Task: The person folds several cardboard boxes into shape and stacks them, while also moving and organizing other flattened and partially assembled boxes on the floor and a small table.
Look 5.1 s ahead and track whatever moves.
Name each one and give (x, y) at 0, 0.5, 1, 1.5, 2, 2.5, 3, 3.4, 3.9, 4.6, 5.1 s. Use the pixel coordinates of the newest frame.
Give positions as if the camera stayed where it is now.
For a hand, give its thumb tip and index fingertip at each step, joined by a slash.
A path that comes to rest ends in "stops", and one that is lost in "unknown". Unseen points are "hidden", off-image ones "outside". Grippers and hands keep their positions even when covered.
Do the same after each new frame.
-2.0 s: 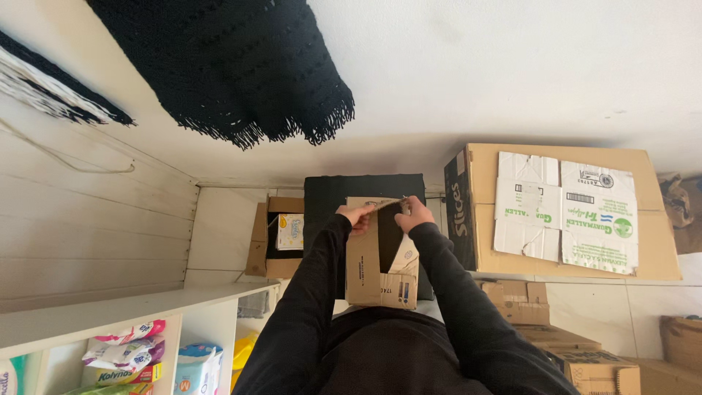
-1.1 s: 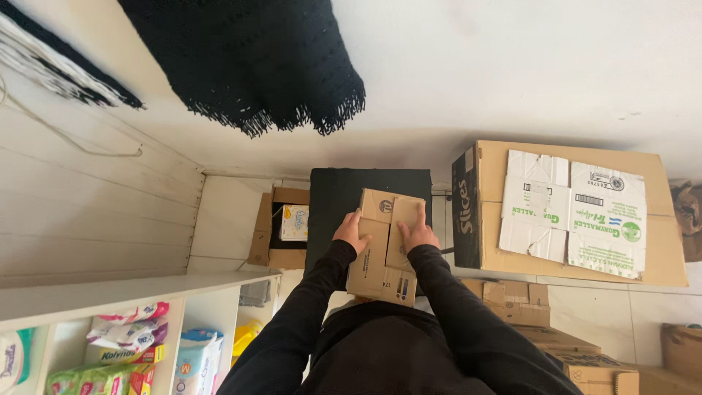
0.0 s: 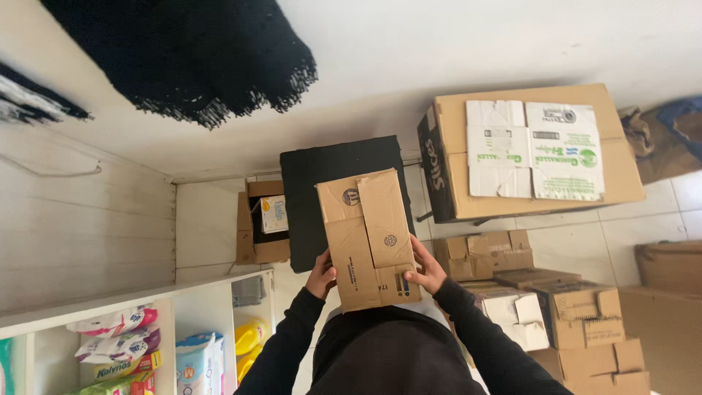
small brown cardboard box with round logos: (367, 239) (445, 299) outside outside outside outside (628, 366) (618, 358) (624, 359) stops
left hand: (347, 262)/(340, 239) (403, 317)/(404, 280) outside/(503, 366) outside outside outside/(620, 388) (620, 383)/(587, 366) (606, 379)/(579, 360) (591, 387)/(565, 368) (605, 383)/(599, 369) (538, 347)/(531, 334)
right hand: (398, 274)/(407, 230) (470, 360)/(492, 312) outside outside outside outside (655, 387)/(652, 361) (642, 383)/(646, 362) outside outside/(614, 385) (544, 376)/(535, 352)

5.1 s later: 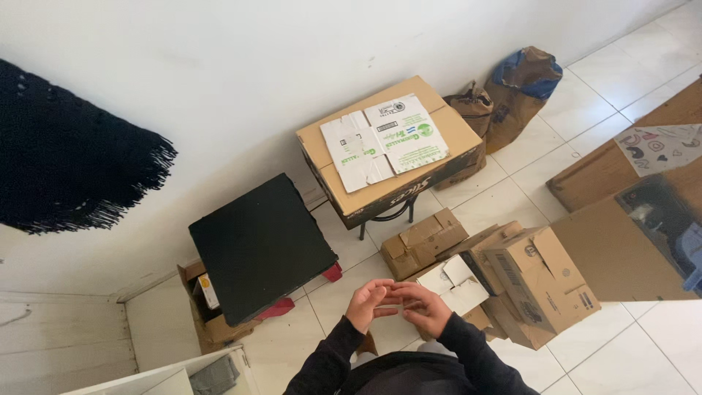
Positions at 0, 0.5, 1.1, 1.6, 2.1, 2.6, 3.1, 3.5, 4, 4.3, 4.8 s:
white cardboard box with green print: (384, 142) (384, 142) (384, 142) (384, 142) (380, 139) (377, 133) (365, 141) (309, 171) (251, 233) (244, 243) (243, 237)
left hand: (385, 288)/(393, 283) (353, 249)/(360, 257) (365, 175)/(363, 185) (353, 154)/(347, 163) (348, 143)/(323, 154) (337, 157)/(325, 154) (314, 183)/(298, 172) (265, 208)/(251, 203) (233, 287)/(215, 288) (233, 290)/(218, 290) (245, 287)/(221, 273)
right hand: (405, 312)/(390, 295) (369, 273)/(357, 255) (391, 185)/(380, 177) (421, 147)/(419, 142) (413, 129)/(431, 122) (419, 125)/(430, 118) (409, 146)/(422, 116) (361, 171)/(371, 142) (280, 218)/(283, 179) (276, 224)/(276, 190) (284, 231)/(270, 203)

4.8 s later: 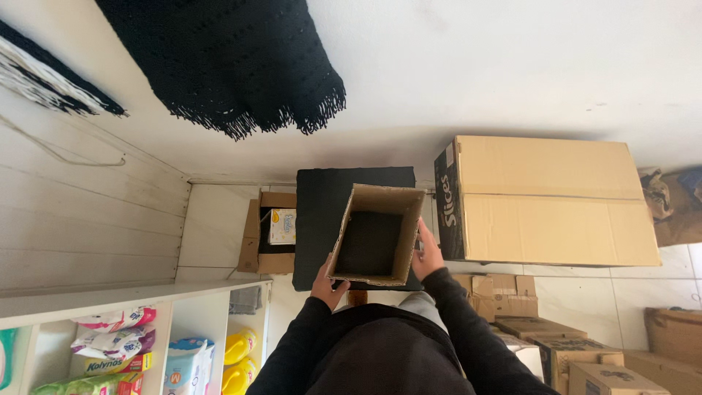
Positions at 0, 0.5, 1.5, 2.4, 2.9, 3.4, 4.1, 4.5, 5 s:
white cardboard box with green print: (375, 235) (377, 235) (377, 236) (379, 234) (383, 237) stops
left hand: (349, 280)/(331, 251) (336, 238)/(334, 223) (349, 216)/(355, 192) (352, 203)/(362, 189) (363, 215)/(367, 196) (374, 216)/(371, 197) (373, 212)/(370, 189) (363, 220)/(367, 209) (362, 230)/(363, 202)
right hand: (417, 252)/(421, 217) (416, 287)/(414, 253) (400, 285)/(403, 282) (395, 260)/(404, 263) (392, 250)/(407, 232) (379, 220)/(406, 205) (418, 219)/(425, 219) (419, 219)/(425, 221) (386, 212)/(415, 200)

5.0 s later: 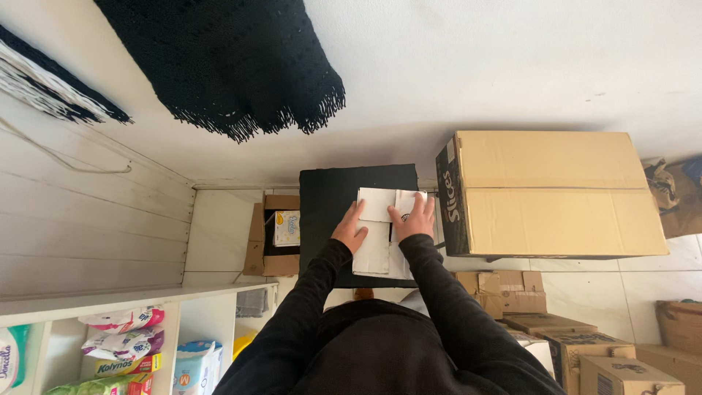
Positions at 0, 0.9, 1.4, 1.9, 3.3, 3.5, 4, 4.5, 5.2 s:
white cardboard box with green print: (389, 233) (385, 207) (383, 229) (382, 237) (382, 232) (381, 233) (382, 237) (380, 236) (384, 242)
left hand: (365, 226)/(365, 198) (346, 220)/(358, 204) (349, 240)/(344, 229) (361, 260)/(349, 229) (367, 252)/(367, 237) (392, 219)/(370, 225) (376, 204)/(361, 211) (366, 217)/(369, 192) (363, 234)/(386, 225)
right hand: (388, 207)/(417, 194) (425, 219)/(416, 206) (402, 275)/(416, 233) (397, 284)/(400, 257) (384, 227)/(409, 202) (392, 224)/(412, 200) (400, 225)/(417, 199) (402, 226)/(419, 200) (393, 223)/(420, 200)

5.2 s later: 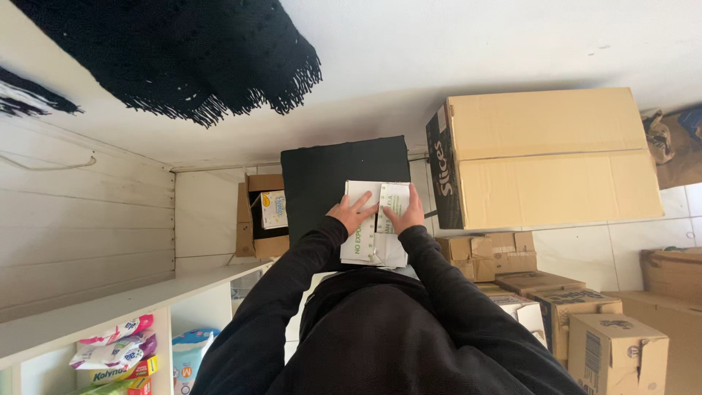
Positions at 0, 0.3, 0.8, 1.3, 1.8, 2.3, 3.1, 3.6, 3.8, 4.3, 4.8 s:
white cardboard box with green print: (376, 224) (378, 223) (375, 226) (373, 218) (375, 221) (397, 231) (483, 394) outside outside (547, 376) (537, 347)
left hand: (353, 216)/(378, 205) (355, 216)/(345, 195) (359, 228)/(343, 216) (358, 230)/(341, 211) (352, 234)/(342, 215) (359, 250)/(354, 226) outside/(462, 348) outside/(513, 387) outside/(529, 381) (533, 350)/(537, 331) (533, 327)/(535, 313)
right hand: (384, 205)/(412, 178) (385, 213)/(410, 200) (386, 224)/(408, 203) (382, 222)/(405, 202) (387, 229)/(410, 203) (425, 257)/(437, 228) outside outside outside outside (538, 366)/(544, 373)

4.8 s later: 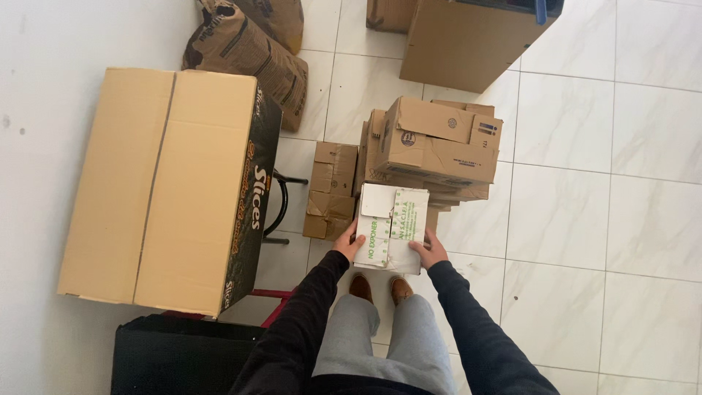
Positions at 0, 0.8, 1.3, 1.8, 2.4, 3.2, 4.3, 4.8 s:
left hand: (366, 232)/(358, 216) (362, 294)/(359, 291) (338, 341)/(329, 357) (342, 354)/(342, 346) (357, 346)/(346, 346) (359, 292)/(356, 283) (361, 274)/(360, 270) (392, 212)/(378, 188)
right hand: (408, 237)/(423, 221) (422, 306)/(430, 291) (456, 353)/(453, 346) (463, 353)/(458, 346) (454, 341)/(465, 351) (440, 304)/(447, 311) (437, 273)/(442, 280) (429, 257)/(436, 262)

